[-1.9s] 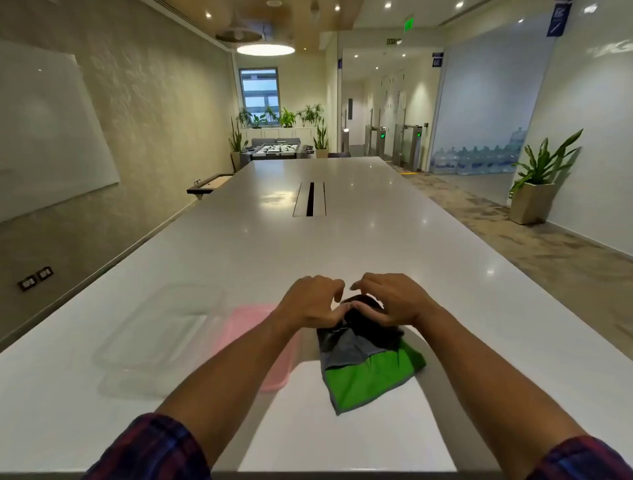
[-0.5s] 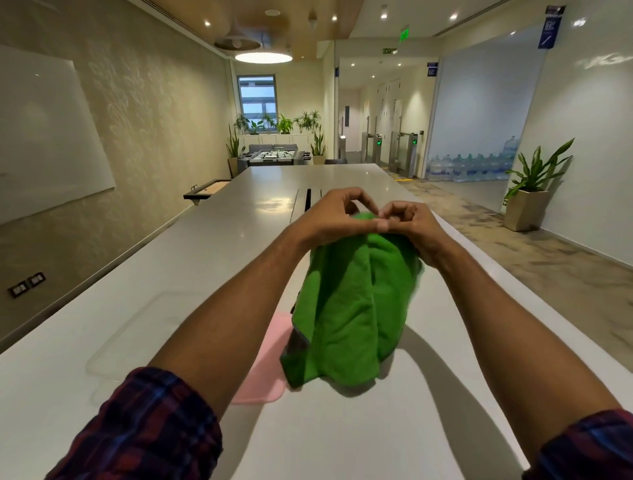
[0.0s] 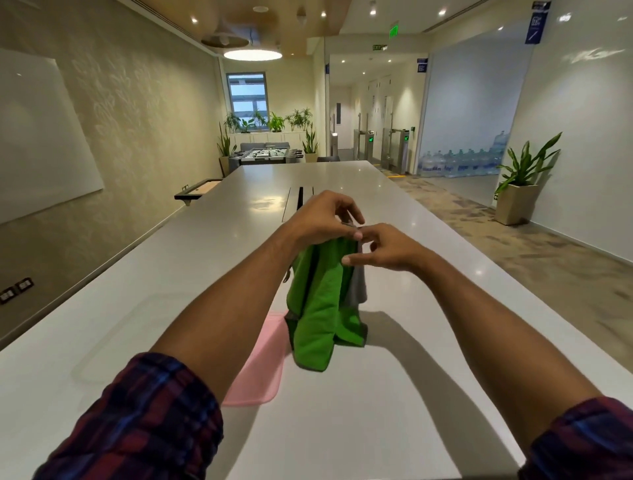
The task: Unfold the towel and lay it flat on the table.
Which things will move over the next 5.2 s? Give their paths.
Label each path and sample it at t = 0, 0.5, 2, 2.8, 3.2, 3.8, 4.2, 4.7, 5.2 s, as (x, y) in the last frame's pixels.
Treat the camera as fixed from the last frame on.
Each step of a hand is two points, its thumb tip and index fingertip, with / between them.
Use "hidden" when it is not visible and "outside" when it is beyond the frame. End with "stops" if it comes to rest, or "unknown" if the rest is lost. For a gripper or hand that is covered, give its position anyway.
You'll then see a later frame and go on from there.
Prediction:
green and gray towel: (326, 299) (372, 269) (386, 312) (389, 335) (379, 340) (386, 332) (385, 330) (384, 334) (391, 333)
left hand: (363, 235)/(360, 222) (310, 207)/(316, 204) (352, 341)/(350, 332) (381, 377)/(344, 373) (339, 313)/(324, 297) (344, 307)/(331, 294) (317, 342)/(315, 334) (339, 321)/(329, 308) (344, 329)/(308, 320)
right hand: (345, 260)/(343, 247) (409, 230)/(399, 222) (423, 342)/(416, 328) (410, 314)/(408, 313) (367, 296)/(377, 295) (372, 294)/(381, 280) (377, 291)/(383, 279) (351, 306)/(351, 290) (366, 313)/(367, 295)

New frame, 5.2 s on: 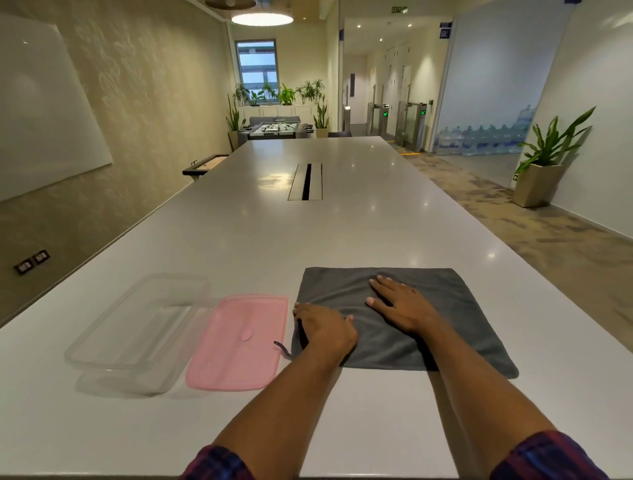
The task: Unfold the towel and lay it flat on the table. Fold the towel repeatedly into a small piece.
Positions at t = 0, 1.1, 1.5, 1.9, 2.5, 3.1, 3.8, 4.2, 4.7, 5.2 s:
green and gray towel: (396, 321) (393, 321) (391, 320) (395, 320) (395, 316) (348, 321) (350, 321) (348, 322) (340, 312) (339, 315)
left hand: (347, 315)/(310, 305) (382, 341)/(351, 304) (348, 299)/(326, 279) (343, 292)/(322, 272) (352, 312)/(328, 288) (332, 277)/(328, 288) (328, 281)/(330, 275) (315, 261)/(316, 269) (305, 283)/(308, 282) (314, 284)/(320, 259)
right hand: (370, 299)/(373, 280) (366, 287)/(362, 277) (387, 279)/(392, 269) (423, 277)/(429, 276) (457, 291)/(464, 297) (347, 261)/(356, 251) (342, 314)/(356, 303) (319, 320)/(322, 309) (303, 354)/(297, 334) (325, 331)/(308, 329)

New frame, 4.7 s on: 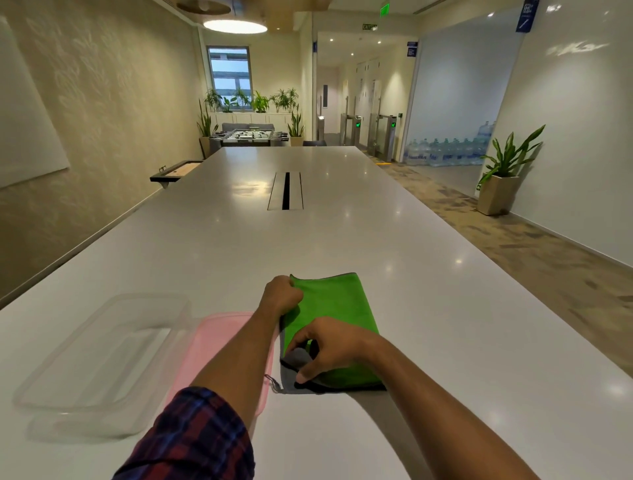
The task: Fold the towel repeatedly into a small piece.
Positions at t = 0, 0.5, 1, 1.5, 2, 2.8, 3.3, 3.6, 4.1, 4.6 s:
green and gray towel: (331, 329) (331, 331) (331, 335) (333, 336) (335, 337) (335, 328) (335, 340) (334, 341) (340, 332) (341, 338)
left hand: (292, 298)/(295, 297) (303, 299)/(307, 272) (324, 309)/(310, 287) (325, 298)/(301, 276) (332, 304)/(328, 256) (319, 311)/(311, 295) (295, 381)/(288, 359) (282, 368)/(284, 358) (288, 371)/(287, 357) (333, 318)/(334, 304)
right hand: (296, 378)/(288, 355) (318, 350)/(300, 349) (330, 300)/(335, 284) (352, 288)/(370, 279) (357, 294)/(352, 287) (374, 310)/(368, 301) (374, 369)/(373, 355) (377, 372)/(375, 357) (388, 363)/(381, 352) (338, 315)/(334, 305)

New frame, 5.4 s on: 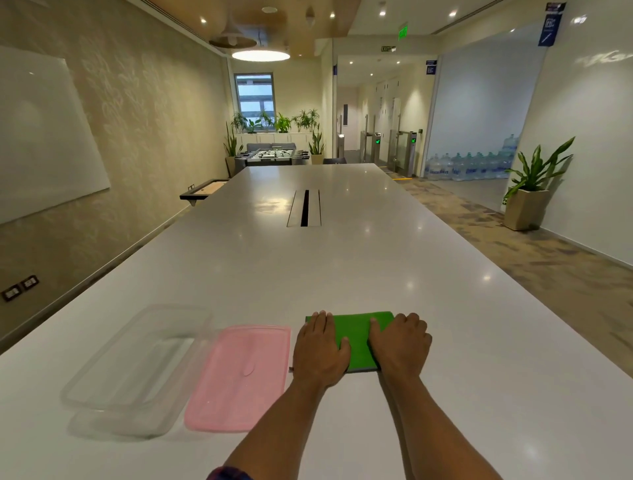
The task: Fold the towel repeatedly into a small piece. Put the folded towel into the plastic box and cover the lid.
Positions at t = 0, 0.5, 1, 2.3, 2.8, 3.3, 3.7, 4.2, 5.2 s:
green and gray towel: (356, 340) (358, 333) (338, 316) (347, 321) (342, 317) (342, 313) (333, 313) (254, 287) (157, 358)
left hand: (344, 337)/(328, 312) (341, 349)/(333, 332) (343, 347)/(341, 345) (344, 311)/(346, 297) (336, 317)/(330, 298) (339, 320)/(324, 299) (336, 307)/(297, 286) (247, 268)/(224, 250) (154, 361)/(157, 350)
right hand: (378, 321)/(398, 328) (384, 310)/(402, 315) (338, 327)/(333, 297) (332, 322)/(326, 309) (349, 319)/(361, 307) (345, 320)/(348, 310) (341, 309)/(353, 292) (261, 291)/(274, 268) (168, 345)/(193, 347)

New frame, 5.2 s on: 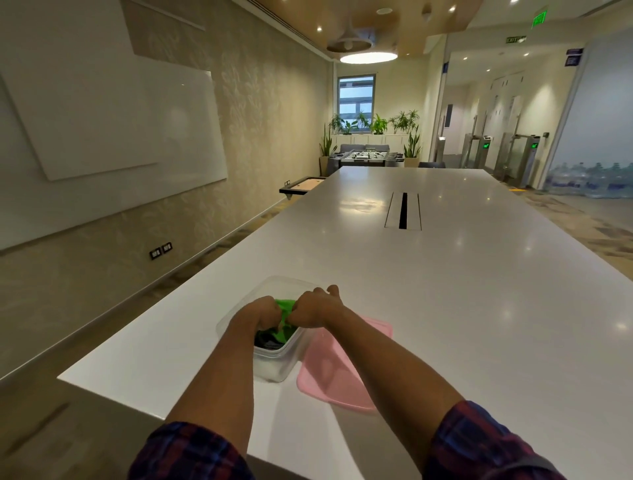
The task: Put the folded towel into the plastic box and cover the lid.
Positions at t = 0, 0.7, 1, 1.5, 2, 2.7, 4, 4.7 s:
green and gray towel: (278, 323) (291, 316) (296, 319) (286, 315) stops
clear plastic box: (271, 332) (271, 332) (271, 332) (271, 332) (271, 332) (271, 332) (286, 328) (285, 326)
pink plastic lid: (338, 366) (338, 366) (338, 366) (360, 365) (372, 329) (303, 276) (284, 306) (281, 307)
left hand: (273, 325)/(274, 317) (290, 327)/(286, 318) (297, 295)/(300, 283) (368, 339)/(362, 326) (378, 279)/(352, 264) (283, 260)/(274, 265) (249, 293)/(241, 303) (248, 286)/(238, 305)
right hand: (287, 314)/(304, 321) (291, 292)/(307, 300) (345, 294)/(348, 277) (389, 332)/(392, 333) (402, 282)/(401, 280) (320, 305)/(313, 296) (296, 344)/(290, 330) (328, 277)/(331, 300)

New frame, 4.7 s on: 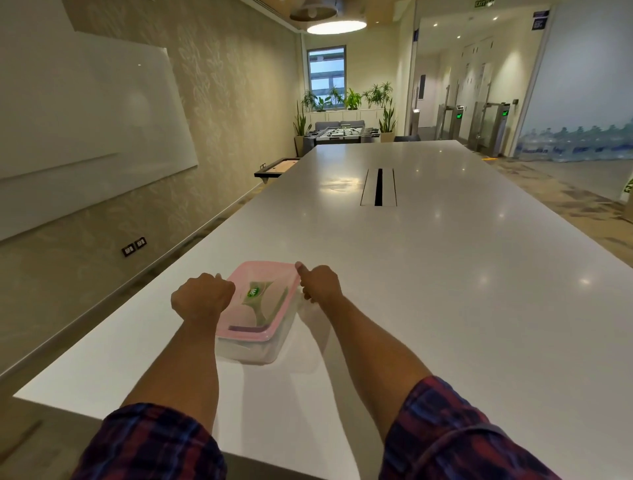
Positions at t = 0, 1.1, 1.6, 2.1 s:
green and gray towel: (257, 305) (338, 263) (355, 243) (355, 241)
clear plastic box: (254, 319) (337, 268) (355, 244) (355, 244)
pink plastic lid: (253, 298) (339, 246) (358, 229) (358, 227)
left hand: (216, 280)/(208, 300) (315, 250)/(302, 246) (337, 254)/(329, 241) (329, 250)/(331, 237)
right hand: (300, 263)/(306, 285) (356, 245)/(372, 239) (367, 256)/(370, 239) (384, 256)/(372, 236)

